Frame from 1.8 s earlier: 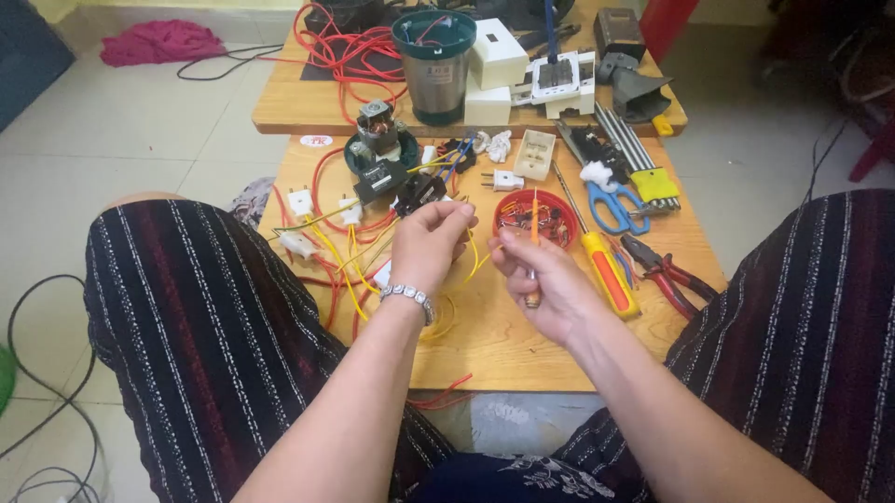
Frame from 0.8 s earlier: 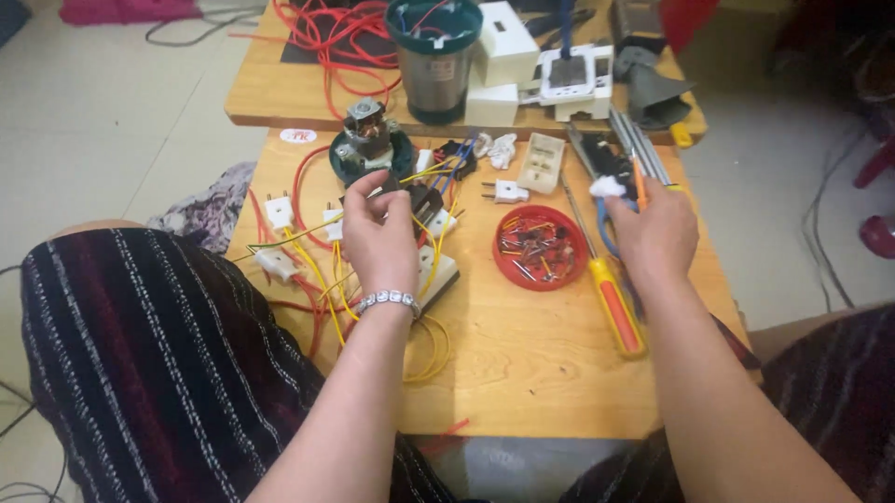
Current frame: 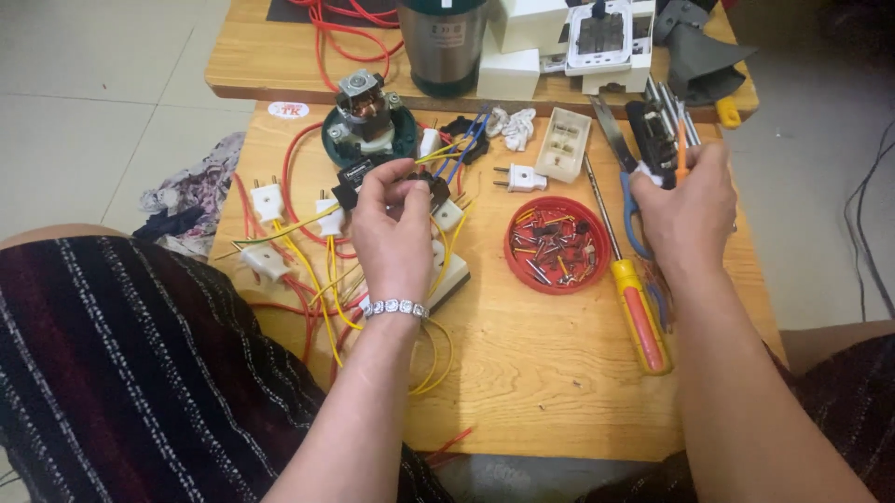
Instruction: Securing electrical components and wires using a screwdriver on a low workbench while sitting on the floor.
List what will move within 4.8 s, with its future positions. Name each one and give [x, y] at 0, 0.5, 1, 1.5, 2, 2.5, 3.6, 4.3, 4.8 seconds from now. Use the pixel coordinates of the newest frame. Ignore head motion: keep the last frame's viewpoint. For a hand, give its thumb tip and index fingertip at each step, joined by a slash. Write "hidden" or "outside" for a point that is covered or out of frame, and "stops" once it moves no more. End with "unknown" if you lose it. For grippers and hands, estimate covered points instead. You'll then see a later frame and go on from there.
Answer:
orange tester screwdriver: [682, 156] [563, 262] [570, 268] [578, 263] [561, 270] [562, 267] [556, 273] [559, 279] [561, 283]
black socket block with metal contacts: [652, 138] [521, 286] [514, 292] [513, 287] [521, 292] [519, 292] [527, 292] [528, 295] [517, 302]
small white tissue wad: [643, 173] [561, 305] [551, 307] [562, 289] [556, 287] [552, 291] [557, 295] [564, 308] [546, 302]
left hand: [420, 191]/[411, 168] [429, 192]/[424, 164] [492, 335]/[483, 270] [499, 324]/[481, 277] [507, 334]/[491, 284] [501, 332]/[491, 282] [523, 309]/[512, 273] [512, 307]/[519, 271] [528, 314]/[506, 240]
right hand: [643, 177]/[684, 164] [548, 318]/[546, 277] [554, 313]/[563, 276] [563, 296]/[567, 282] [558, 291]/[570, 286] [559, 290]/[570, 292] [560, 292]/[562, 294] [573, 310]/[575, 319] [557, 309]/[554, 303]

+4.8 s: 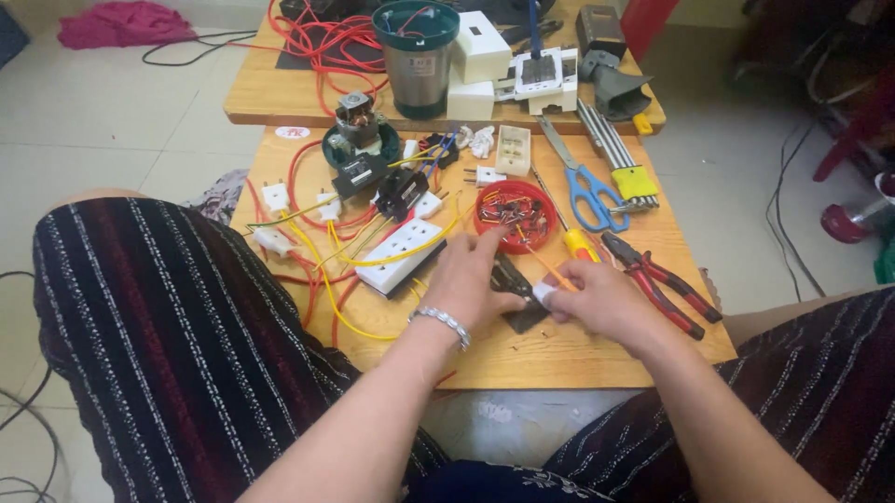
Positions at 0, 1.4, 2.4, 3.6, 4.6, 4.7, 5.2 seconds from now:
orange tester screwdriver: [557, 275] [560, 250] [538, 268] [536, 263] [515, 265] [515, 264] [524, 256]
black socket block with metal contacts: [515, 293] [511, 293] [501, 296] [494, 301] [507, 306] stops
small white tissue wad: [544, 293] [548, 269] [530, 287] [520, 287] [508, 275] stops
left hand: [524, 306]/[502, 231] [493, 314]/[504, 259] [500, 321]/[498, 274] [518, 310]/[477, 258] [515, 321]/[485, 263] [518, 325]/[487, 264] [511, 317]/[485, 265]
right hand: [553, 302]/[550, 296] [545, 273]/[546, 275] [526, 290]/[534, 295] [526, 280]/[530, 276] [509, 278]/[520, 274] [511, 278]/[520, 276] [509, 270]/[520, 268]

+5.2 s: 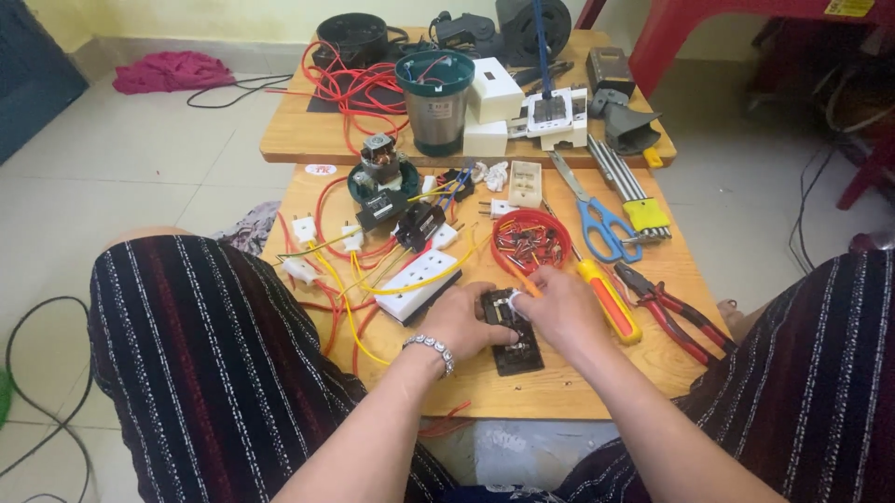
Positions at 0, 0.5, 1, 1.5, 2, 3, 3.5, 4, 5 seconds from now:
orange tester screwdriver: [529, 284] [520, 291] [538, 287] [533, 282] [525, 291] [546, 320] stops
small white tissue wad: [515, 300] [507, 309] [513, 303] [519, 295] [517, 300] [547, 277] [534, 300] [514, 303] [507, 305]
right hand: [514, 297]/[525, 295] [508, 309]/[517, 311] [513, 310]/[525, 297] [523, 302]/[529, 288] [520, 310]/[525, 299] [551, 285]/[539, 272] [538, 306]/[540, 297] [520, 308]/[521, 302] [514, 310]/[513, 306]

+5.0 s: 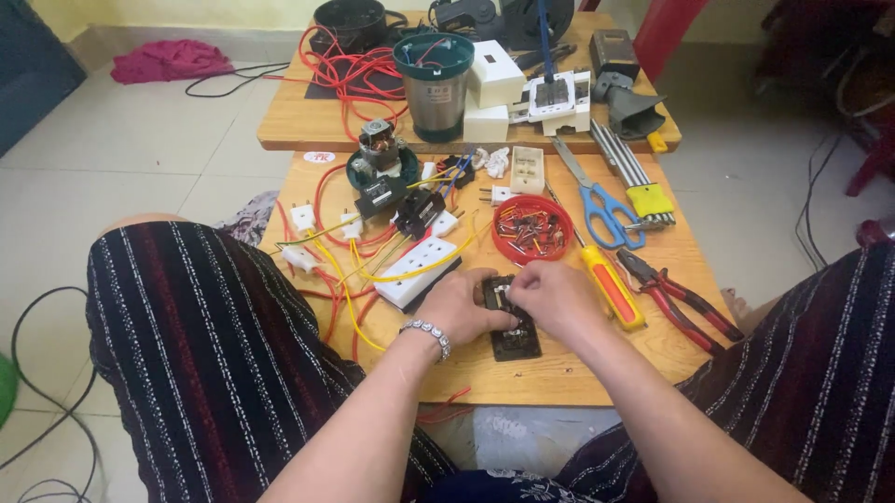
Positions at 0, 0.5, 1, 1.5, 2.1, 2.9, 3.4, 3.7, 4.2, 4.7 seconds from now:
black socket block with metal contacts: [510, 319] [510, 317] [511, 317] [514, 316] [508, 268] [508, 269] [503, 279] [502, 281] [514, 276] [523, 276]
small white tissue wad: [509, 292] [515, 286] [514, 289] [529, 276] [540, 229] [533, 229] [499, 241] [504, 240] [528, 235] [530, 245]
left hand: [514, 330]/[492, 278] [513, 329]/[491, 278] [514, 327]/[492, 276] [519, 323]/[496, 274] [502, 263]/[501, 234] [501, 264]/[498, 239] [496, 261]/[496, 240] [498, 263]/[499, 242] [518, 271]/[513, 244] [544, 292]/[515, 226]
right hand: [516, 297]/[515, 293] [524, 291]/[523, 284] [523, 295]/[524, 293] [523, 271]/[528, 257] [540, 237]/[539, 212] [541, 234]/[535, 226] [512, 250]/[497, 245] [508, 248]/[507, 241] [532, 242]/[537, 235] [525, 251]/[526, 241]

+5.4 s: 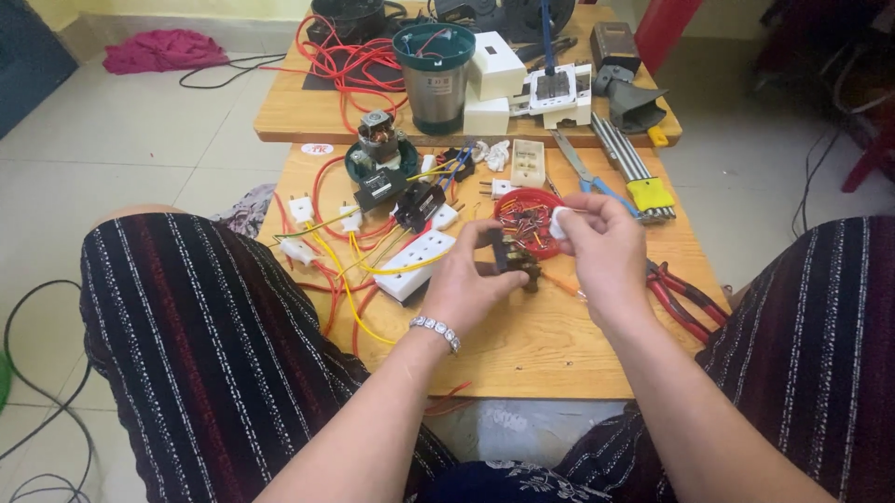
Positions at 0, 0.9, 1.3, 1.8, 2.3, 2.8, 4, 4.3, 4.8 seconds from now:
black socket block with metal contacts: [513, 260] [494, 260] stops
small white tissue wad: [558, 222] [504, 249] [499, 247] [498, 262] [499, 259] [496, 265] [505, 265] [504, 267] [498, 274]
left hand: [527, 283]/[501, 225] [496, 290]/[479, 231] stops
right hand: [561, 215]/[566, 201] [511, 250]/[509, 240] [507, 254]/[508, 249] [500, 271]/[506, 271] [508, 261]/[502, 255] [501, 274]/[502, 269] [507, 274]/[507, 263] [509, 275]/[509, 271] [503, 280]/[499, 272]

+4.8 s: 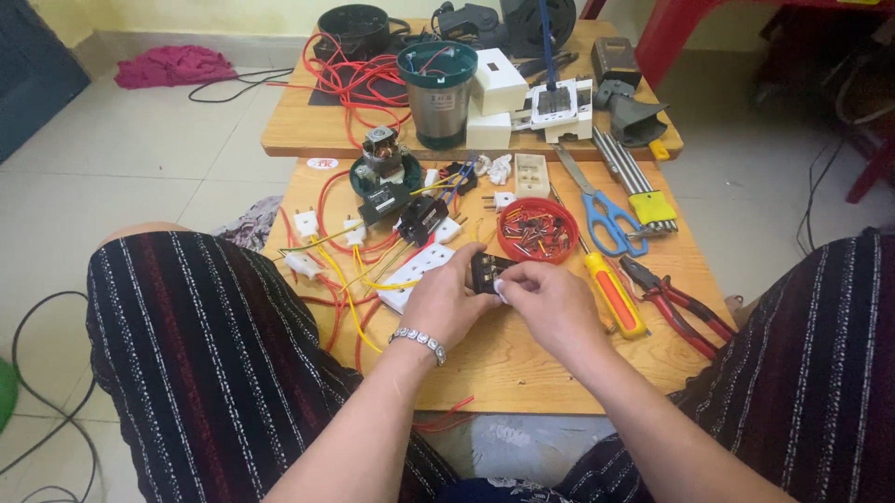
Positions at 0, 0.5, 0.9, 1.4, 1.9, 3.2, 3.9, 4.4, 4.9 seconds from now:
black socket block with metal contacts: [491, 274] [492, 275] [489, 271] [502, 279] [507, 275] [514, 280] [516, 287] [518, 291] [516, 282]
small white tissue wad: [501, 288] [506, 286] [495, 285] [506, 291] [510, 296] [544, 242] stops
left hand: [493, 305]/[478, 244] [491, 305]/[476, 246] [487, 303]/[475, 248] [502, 306]/[483, 258] [510, 275]/[489, 258] [527, 290]/[515, 267] [526, 302]/[520, 274] [524, 309]/[521, 280] [515, 305]/[515, 270]
right hand: [506, 293]/[502, 285] [510, 294]/[509, 288] [501, 295]/[500, 290] [512, 300]/[508, 295] [518, 299]/[511, 291] [543, 251]/[546, 236] [543, 254]/[539, 239] [544, 248]/[541, 235] [548, 242]/[541, 231]

